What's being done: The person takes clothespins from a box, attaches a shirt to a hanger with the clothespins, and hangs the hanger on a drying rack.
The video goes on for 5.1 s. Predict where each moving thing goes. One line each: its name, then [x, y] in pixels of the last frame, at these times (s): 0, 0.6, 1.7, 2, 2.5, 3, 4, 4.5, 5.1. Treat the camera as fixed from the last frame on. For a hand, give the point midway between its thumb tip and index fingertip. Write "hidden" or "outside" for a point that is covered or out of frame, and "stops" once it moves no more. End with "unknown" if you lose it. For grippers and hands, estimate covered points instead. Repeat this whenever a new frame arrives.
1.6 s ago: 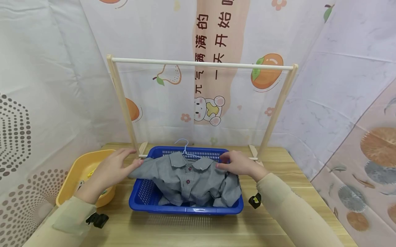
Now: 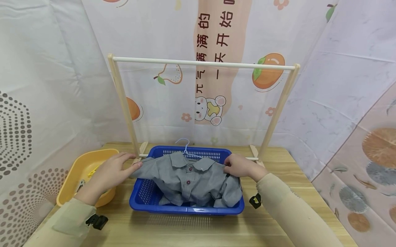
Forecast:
gray button-up shirt: [189, 180] [189, 179] [188, 179] [188, 179] [189, 178] [189, 177] [191, 173] [196, 167] [203, 163]
light blue hanger: [186, 150] [186, 150] [185, 149] [184, 145] [182, 141] [182, 139] [184, 128] [192, 119] [205, 111]
left hand: [135, 162] [136, 163] [134, 165] [134, 166] [135, 165] [133, 165] [132, 162] [131, 150] [137, 145]
right hand: [224, 173] [225, 169] [225, 173] [226, 172] [226, 170] [228, 168] [233, 154] [243, 149] [254, 144]

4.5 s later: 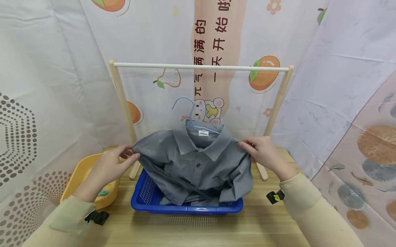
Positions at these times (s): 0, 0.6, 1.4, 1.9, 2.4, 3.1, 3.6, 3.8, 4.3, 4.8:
gray button-up shirt: [195, 167] [201, 163] [209, 161] stops
light blue hanger: [190, 120] [202, 112] [218, 113] [222, 115] stops
left hand: [132, 152] [137, 146] [148, 150] [157, 151] [155, 148] [138, 140] [126, 139] [122, 140] [112, 142] [108, 148]
right hand: [240, 148] [250, 143] [268, 145] [271, 147] stops

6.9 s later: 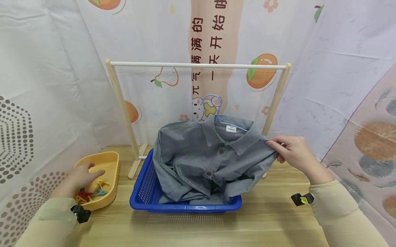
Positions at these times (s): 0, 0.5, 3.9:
left hand: [93, 168] [97, 172] [93, 183]

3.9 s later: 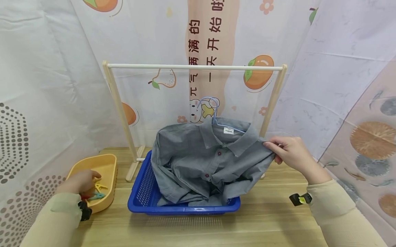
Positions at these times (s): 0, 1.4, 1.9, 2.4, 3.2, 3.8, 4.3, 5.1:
yellow clothespin: hidden hidden hidden hidden [100, 159] [106, 152] [112, 148] [124, 145]

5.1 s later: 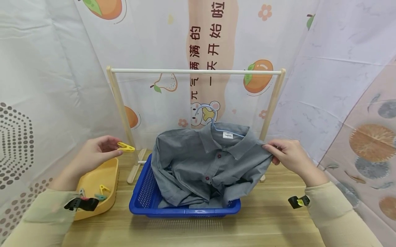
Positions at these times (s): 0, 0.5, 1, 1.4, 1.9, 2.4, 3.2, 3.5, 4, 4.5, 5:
light blue hanger: [213, 123] [213, 123] [214, 123] [213, 123] [213, 123] [212, 123] [211, 123] [210, 124] [209, 123] [207, 124] [205, 126]
yellow clothespin: [126, 147] [132, 147] [138, 144] [142, 141] [149, 139] [156, 138] [158, 133] [158, 134] [158, 134] [159, 135] [162, 137]
left hand: [118, 149] [125, 147] [130, 146] [135, 144] [144, 140] [151, 139] [152, 134] [152, 135] [152, 136] [152, 138] [156, 139]

